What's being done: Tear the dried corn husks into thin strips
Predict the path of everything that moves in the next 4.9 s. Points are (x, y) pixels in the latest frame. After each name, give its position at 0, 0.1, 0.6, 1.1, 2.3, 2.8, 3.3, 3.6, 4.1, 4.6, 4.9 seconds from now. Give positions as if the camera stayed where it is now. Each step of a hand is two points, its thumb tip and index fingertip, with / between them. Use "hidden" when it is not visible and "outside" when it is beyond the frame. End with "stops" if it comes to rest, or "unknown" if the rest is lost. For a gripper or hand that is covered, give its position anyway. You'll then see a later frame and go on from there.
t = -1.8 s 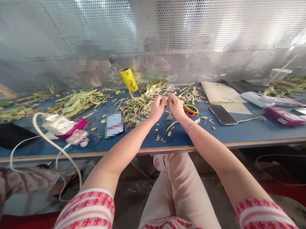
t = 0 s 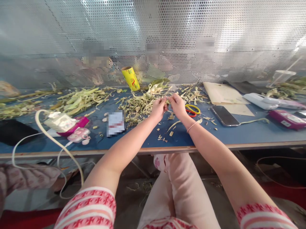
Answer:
left hand: (167, 94)/(165, 102) (165, 94)/(163, 102) (163, 92)/(160, 99) (168, 95)/(166, 102) (175, 100)/(167, 104) (172, 96)/(165, 103) (169, 95)/(164, 101) (173, 96)/(166, 103) (175, 100)/(168, 104) (171, 96)/(167, 102) (170, 95)/(165, 102)
right hand: (168, 97)/(171, 102) (167, 98)/(171, 103) (164, 101)/(168, 105) (168, 99)/(171, 102) (171, 98)/(173, 102) (170, 97)/(173, 100) (169, 96)/(173, 100) (173, 96)/(175, 99) (174, 96)/(177, 99) (168, 95)/(173, 102) (168, 97)/(173, 102)

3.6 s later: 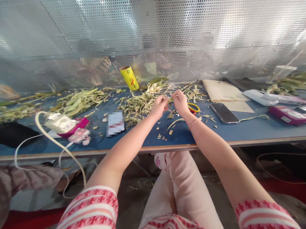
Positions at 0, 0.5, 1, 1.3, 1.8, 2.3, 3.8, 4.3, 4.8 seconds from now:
left hand: (171, 95)/(165, 101) (173, 98)/(167, 103) (170, 94)/(166, 100) (168, 93)/(165, 101) (169, 93)/(164, 101) (164, 90)/(161, 99) (169, 99)/(167, 101) (171, 99)/(170, 102) (172, 99)/(171, 100)

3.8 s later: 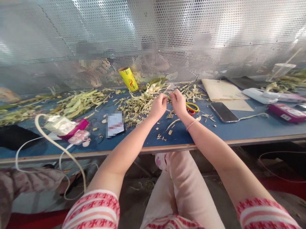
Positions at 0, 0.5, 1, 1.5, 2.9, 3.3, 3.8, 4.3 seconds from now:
small dried corn husk strip: (169, 97) (171, 98) (171, 98) (168, 99) (161, 99) stops
left hand: (168, 100)/(166, 101) (170, 99)/(168, 102) (171, 99)/(170, 100) (165, 91)/(166, 103) (158, 88)/(159, 99) (163, 92)/(160, 100) (161, 91)/(157, 100) (160, 89)/(157, 98)
right hand: (170, 93)/(174, 98) (172, 92)/(176, 98) (174, 91)/(177, 97) (169, 94)/(173, 99) (162, 98)/(167, 102) (163, 95)/(169, 101) stops

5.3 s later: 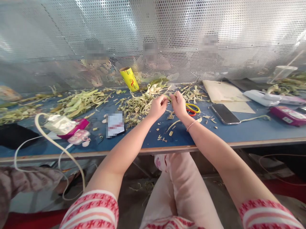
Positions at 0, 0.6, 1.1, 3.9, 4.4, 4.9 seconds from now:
left hand: (167, 101)/(167, 103) (166, 102)/(169, 104) (165, 93)/(164, 103) (160, 90)/(160, 97) (163, 93)/(160, 96) (167, 98)/(158, 93)
right hand: (171, 94)/(175, 99) (172, 93)/(176, 99) (168, 92)/(173, 99) (166, 94)/(169, 99) (167, 97)/(169, 98) (165, 100)/(166, 101)

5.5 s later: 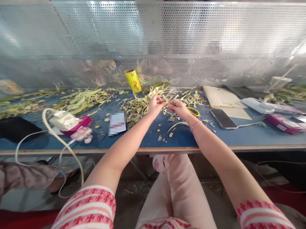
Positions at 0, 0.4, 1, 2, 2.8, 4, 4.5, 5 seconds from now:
left hand: (169, 102)/(160, 100) (166, 102)/(164, 99) (167, 99)/(167, 98) (171, 100)/(169, 104) (166, 97)/(164, 100) (172, 100)/(171, 101) (173, 103)/(169, 104) (172, 103)/(168, 104)
right hand: (166, 105)/(168, 105) (168, 104)/(171, 104) (171, 103)/(174, 103) (171, 101)/(173, 103) (170, 102)/(172, 103) (171, 102)/(174, 103) (174, 99)/(175, 99) (173, 100)/(175, 99)

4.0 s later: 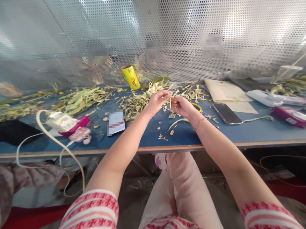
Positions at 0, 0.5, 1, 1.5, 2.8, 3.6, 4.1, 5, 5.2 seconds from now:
small dried corn husk strip: (171, 101) (172, 98) (171, 97) (170, 96) (170, 97) (170, 96) (170, 94) (169, 96) (169, 98)
right hand: (171, 98)/(174, 99) (174, 95)/(175, 94) (173, 96)/(175, 95) (172, 93)/(172, 91) (169, 95)/(172, 97) (170, 94)/(174, 99) (171, 90)/(173, 99) (171, 95)/(169, 96) (171, 95)/(168, 98)

